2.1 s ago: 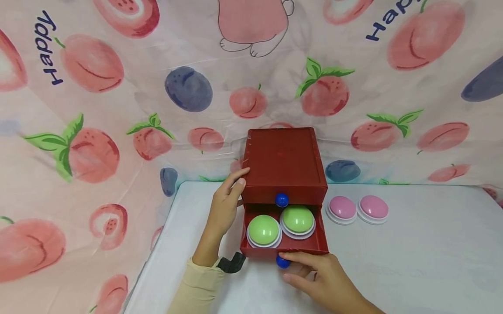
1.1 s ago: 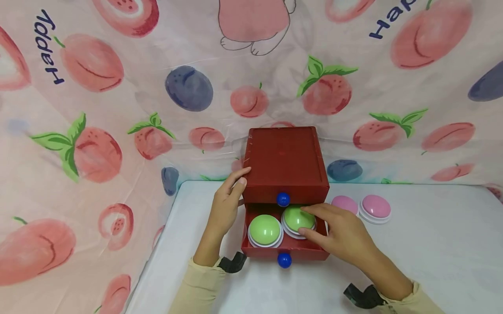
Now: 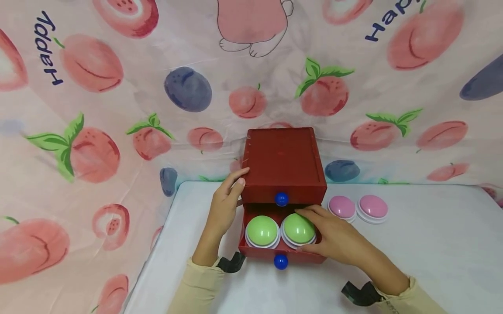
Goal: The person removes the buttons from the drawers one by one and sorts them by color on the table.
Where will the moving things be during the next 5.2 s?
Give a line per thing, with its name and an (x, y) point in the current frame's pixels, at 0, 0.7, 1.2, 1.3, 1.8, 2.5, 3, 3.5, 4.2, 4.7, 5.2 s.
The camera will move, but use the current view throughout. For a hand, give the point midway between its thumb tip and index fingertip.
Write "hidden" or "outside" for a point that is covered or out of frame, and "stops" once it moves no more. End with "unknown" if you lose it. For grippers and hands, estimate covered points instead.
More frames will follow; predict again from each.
green button with white base: (299, 230) (299, 231) (302, 226) (303, 225) (318, 223) (345, 221) (353, 226) (355, 235) stops
right hand: (297, 231) (298, 233) (300, 226) (301, 226) (315, 224) (340, 221) (350, 223) (351, 230) (350, 235) stops

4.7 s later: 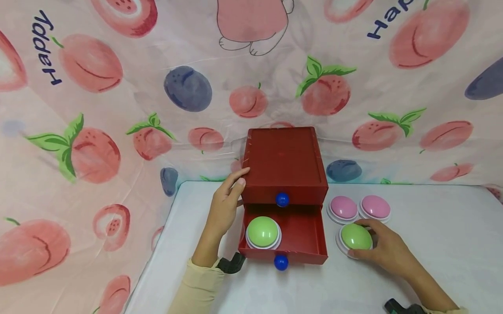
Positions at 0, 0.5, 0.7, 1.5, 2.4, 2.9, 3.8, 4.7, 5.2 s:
green button with white base: (263, 233) (263, 233) (263, 233) (263, 233) (263, 233) (263, 233) (274, 232) (294, 225) (322, 226)
right hand: (351, 239) (351, 239) (351, 237) (325, 221) (258, 229) (259, 231) (270, 232) (288, 224) (318, 224)

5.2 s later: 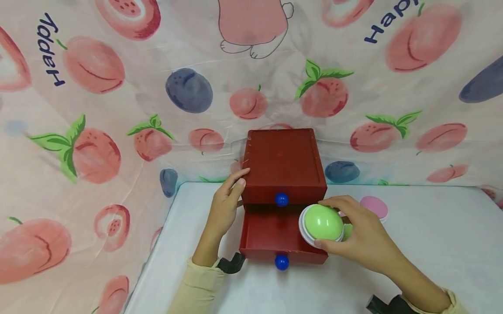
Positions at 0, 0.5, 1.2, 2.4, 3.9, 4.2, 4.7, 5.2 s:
green button with white base: (321, 225) (365, 222) (394, 229) (391, 241) stops
right hand: (317, 223) (359, 220) (389, 226) (387, 235) (345, 236) (322, 243) (302, 253) (302, 253)

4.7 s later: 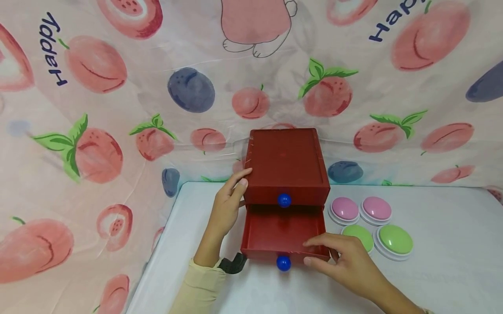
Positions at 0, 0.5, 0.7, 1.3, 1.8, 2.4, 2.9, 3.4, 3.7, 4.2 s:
red drawer with blue knob: (284, 238) (285, 237) (285, 233) (284, 220) (284, 219) (285, 219) (284, 217) (284, 212) stops
right hand: (305, 254) (305, 254) (305, 247) (303, 223) (302, 223) (282, 234) (281, 226) (283, 219) (285, 233) (281, 230)

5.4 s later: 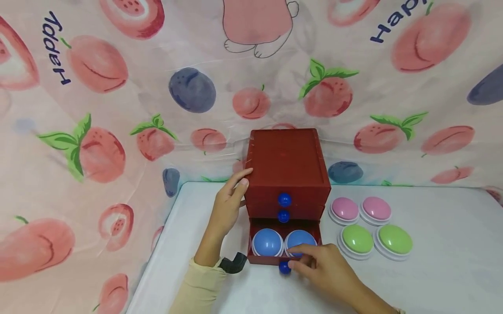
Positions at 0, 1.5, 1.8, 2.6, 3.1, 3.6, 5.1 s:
blue button with white base: (300, 242) (300, 242) (299, 243) (309, 238) (324, 246) (341, 249) (377, 274)
right hand: (288, 261) (299, 242) (298, 242) (308, 237) (321, 243) (335, 246) (374, 267)

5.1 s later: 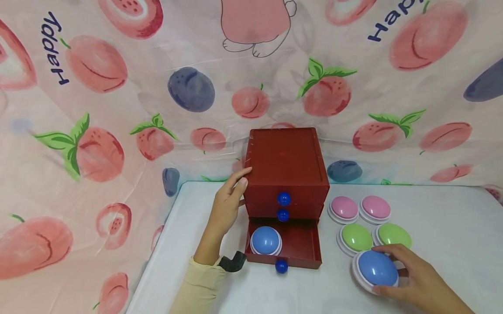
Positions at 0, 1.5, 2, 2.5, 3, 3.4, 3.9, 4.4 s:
right hand: (372, 265) (367, 276) (365, 265) (339, 247) (304, 241) (279, 238) (268, 234) (267, 238)

